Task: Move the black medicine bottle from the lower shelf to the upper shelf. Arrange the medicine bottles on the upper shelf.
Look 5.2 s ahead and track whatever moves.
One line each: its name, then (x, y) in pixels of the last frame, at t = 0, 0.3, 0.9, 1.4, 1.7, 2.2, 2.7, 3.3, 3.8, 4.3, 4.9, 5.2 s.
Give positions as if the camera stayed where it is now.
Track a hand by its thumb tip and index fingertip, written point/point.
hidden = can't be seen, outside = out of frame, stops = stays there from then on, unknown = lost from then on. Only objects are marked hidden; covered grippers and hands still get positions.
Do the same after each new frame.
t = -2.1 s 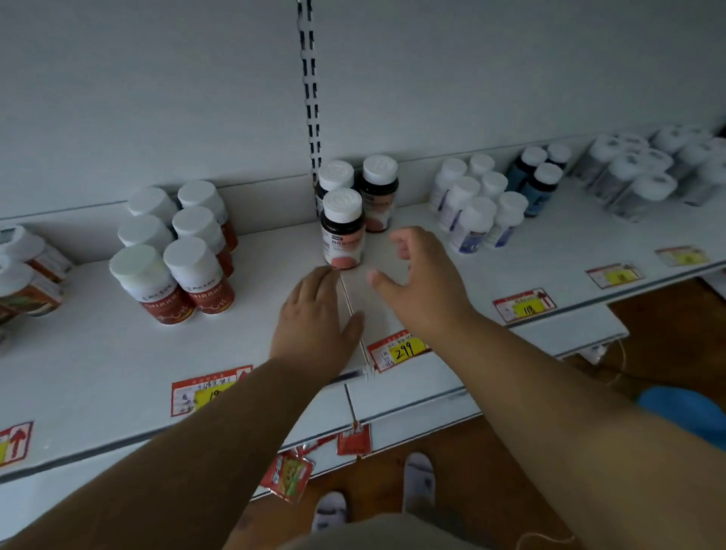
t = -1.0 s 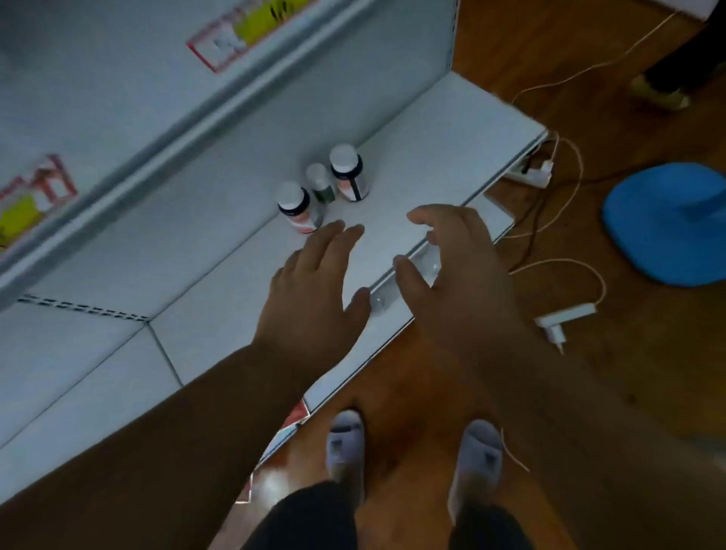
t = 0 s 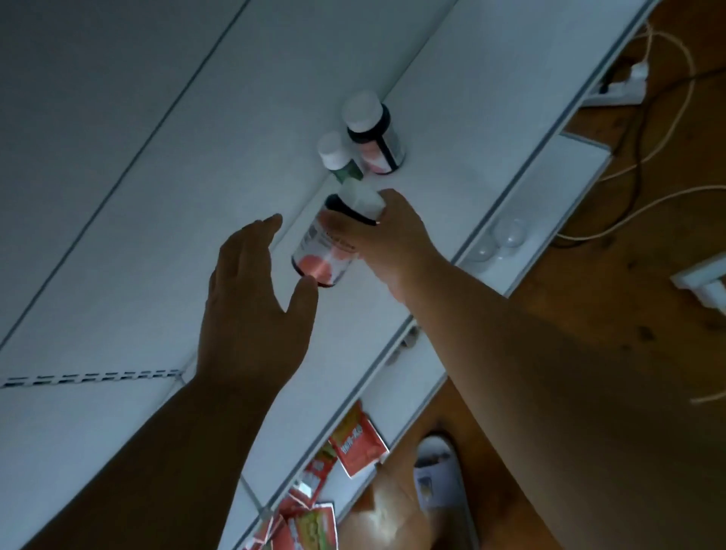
black medicine bottle with pink and white label: (336, 235) (557, 379) hidden hidden hidden hidden hidden hidden hidden hidden hidden hidden
white medicine bottle with green label: (340, 159) (340, 159) (340, 159) (340, 159) (340, 159) (340, 159) (340, 159) (340, 159) (340, 159) (340, 159) (375, 240) (430, 300)
right hand: (321, 221)/(341, 226) (660, 152)/(478, 268) unknown

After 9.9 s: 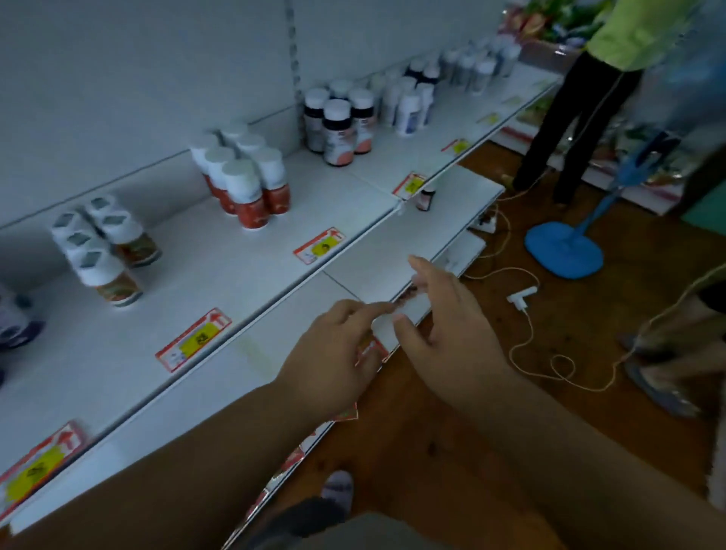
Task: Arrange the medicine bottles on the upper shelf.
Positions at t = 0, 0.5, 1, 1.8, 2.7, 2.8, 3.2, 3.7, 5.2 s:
black medicine bottle with pink and white label: (425, 197) (425, 197) (425, 197) (427, 192) (566, 146) (586, 125) (531, 106) (405, 127) (384, 124)
left hand: (393, 342)/(398, 297) (527, 208)/(529, 182) (500, 197)/(492, 184) (425, 206)/(422, 196) (539, 166)/(542, 150) (547, 155)/(551, 135) (491, 154)/(485, 129) (394, 179)/(362, 150) (449, 149)/(424, 130)
right hand: (401, 306)/(416, 251) (544, 201)/(551, 179) (509, 193)/(513, 181) (420, 200)/(432, 191) (581, 120)/(547, 141) (607, 96)/(555, 129) (562, 65)/(488, 110) (402, 133)/(395, 111) (447, 129)/(441, 100)

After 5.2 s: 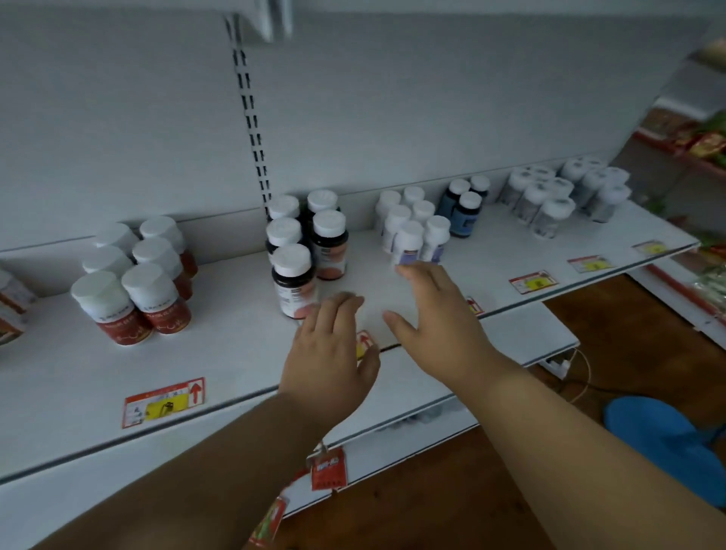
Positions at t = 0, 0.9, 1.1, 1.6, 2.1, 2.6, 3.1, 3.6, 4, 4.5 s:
group of five white jars with stickered lids: (596, 187) (596, 187) (596, 187) (596, 187) (596, 187) (593, 187) (596, 188) (597, 188) (607, 181) (614, 177)
left hand: (380, 344)/(363, 301) (643, 262)/(641, 238) (652, 243)/(642, 218) (614, 207)/(587, 203) (597, 178)/(586, 179) (591, 165)/(597, 175) (591, 167)/(595, 177) (588, 168)/(588, 175) (601, 180)/(577, 187) (622, 213)/(608, 200)
right hand: (393, 312)/(405, 267) (672, 250)/(683, 225) (681, 237)/(685, 214) (644, 202)/(636, 192) (648, 161)/(635, 164) (613, 160)/(593, 167) (612, 164)/(596, 164) (612, 162)/(595, 163) (632, 171)/(616, 177) (626, 209)/(625, 198)

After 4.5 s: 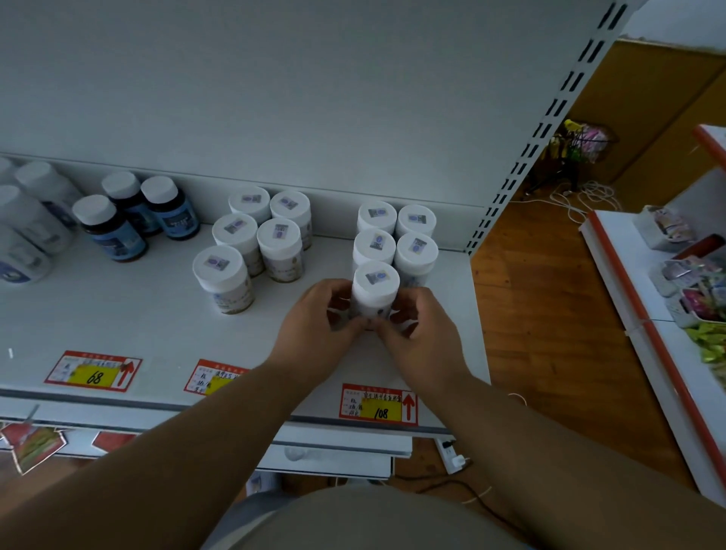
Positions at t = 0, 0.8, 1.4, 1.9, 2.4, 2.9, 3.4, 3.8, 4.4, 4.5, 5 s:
left hand: (369, 320)/(358, 290) (352, 317)/(351, 287) (349, 233)/(359, 248) (363, 228)/(379, 239) (354, 225)/(372, 241) (347, 328)/(340, 287) (341, 330)/(335, 294) (235, 329)/(232, 309) (232, 308)/(210, 236) (217, 261)/(218, 228) (219, 212)/(239, 199)
right hand: (370, 318)/(390, 298) (376, 319)/(383, 289) (429, 238)/(420, 239) (429, 233)/(421, 228) (431, 227)/(421, 228) (368, 327)/(394, 302) (375, 327)/(394, 320) (267, 326)/(282, 321) (260, 266)/(321, 246) (269, 243)/(323, 231) (288, 213)/(297, 210)

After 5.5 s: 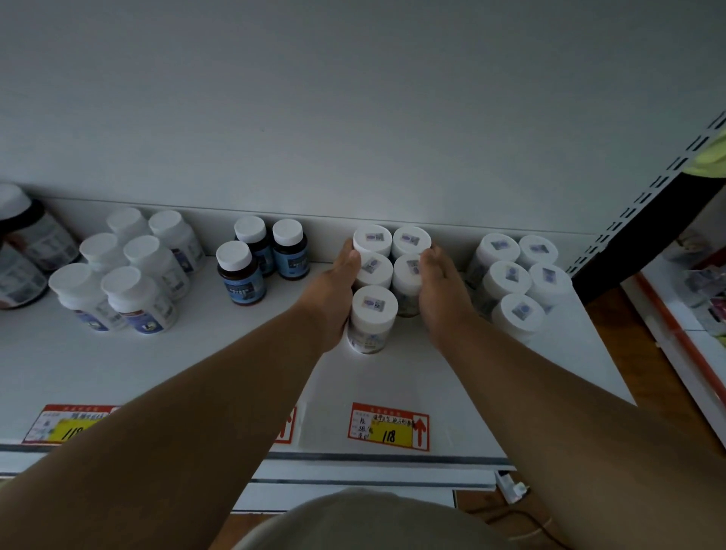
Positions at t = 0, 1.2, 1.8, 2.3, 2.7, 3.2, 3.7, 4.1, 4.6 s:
group of three dark bottles with blue labels: (260, 256) (260, 256) (260, 256) (260, 256) (260, 252) (274, 250) (274, 249) (268, 257) (268, 257)
left hand: (357, 250)/(369, 239) (356, 342)/(349, 315) (289, 367)/(282, 335) (230, 333)/(209, 293) (256, 289)/(240, 250) (274, 281)/(268, 248) (280, 282)/(269, 241) (253, 328)/(234, 275) (186, 381)/(167, 321)
right hand: (425, 252)/(414, 250) (372, 345)/(396, 326) (304, 363)/(325, 347) (258, 317)/(280, 307) (267, 270)/(290, 266) (296, 260)/(313, 254) (295, 262)/(314, 254) (276, 314)/(302, 288) (219, 360)/(240, 328)

